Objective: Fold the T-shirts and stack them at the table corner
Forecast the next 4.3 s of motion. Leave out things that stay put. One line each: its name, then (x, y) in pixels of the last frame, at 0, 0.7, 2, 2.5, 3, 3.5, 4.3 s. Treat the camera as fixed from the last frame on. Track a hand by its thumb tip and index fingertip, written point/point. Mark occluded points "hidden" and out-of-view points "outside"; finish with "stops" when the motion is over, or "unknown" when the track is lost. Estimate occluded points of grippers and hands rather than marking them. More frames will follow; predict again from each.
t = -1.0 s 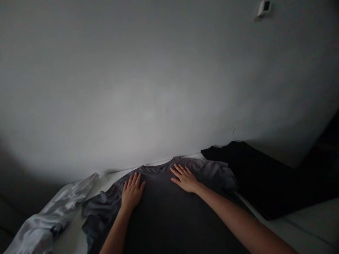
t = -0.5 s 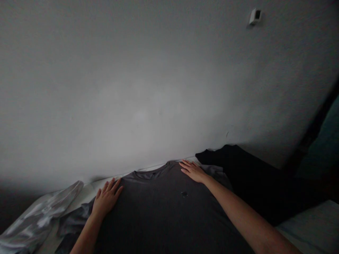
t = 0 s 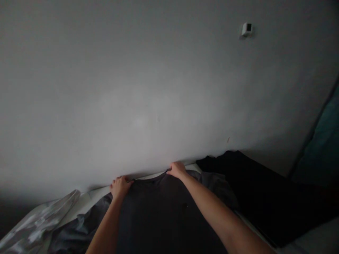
dark grey T-shirt: (159, 229) (169, 230) (156, 225) outside stops
left hand: (132, 179)/(128, 180) (144, 179)/(145, 175) (202, 193)/(203, 182) outside outside unknown
right hand: (168, 172)/(170, 169) (185, 175)/(185, 169) (222, 209)/(215, 194) (211, 248)/(206, 220) outside outside (146, 236)/(143, 214)

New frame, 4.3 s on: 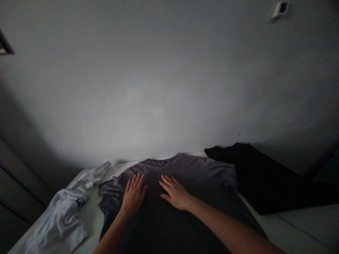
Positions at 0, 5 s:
right hand: (161, 194)/(159, 182) (120, 174)/(115, 174)

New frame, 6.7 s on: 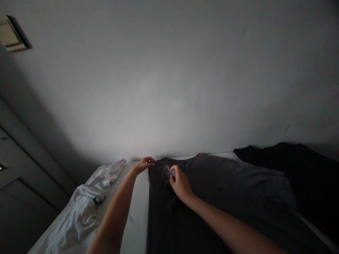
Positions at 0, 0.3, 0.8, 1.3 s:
left hand: (155, 165)/(154, 165) (159, 165)/(156, 166) (162, 166)/(158, 164) (164, 167)/(160, 165)
right hand: (173, 176)/(170, 170) (174, 176)/(170, 169) (180, 182)/(174, 176) (182, 185)/(177, 179)

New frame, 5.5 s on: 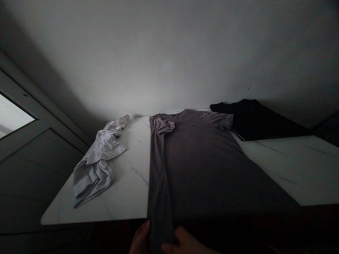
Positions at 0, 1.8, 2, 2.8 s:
dark grey T-shirt: (196, 166) (191, 140) (191, 140) (177, 129)
right hand: (160, 249)/(157, 238) (184, 168)/(182, 171) (172, 125)/(170, 125) (167, 121)/(169, 120)

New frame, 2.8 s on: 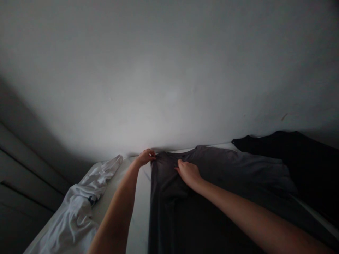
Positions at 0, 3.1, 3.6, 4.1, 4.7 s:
dark grey T-shirt: (204, 212) hidden outside (215, 191) (205, 178)

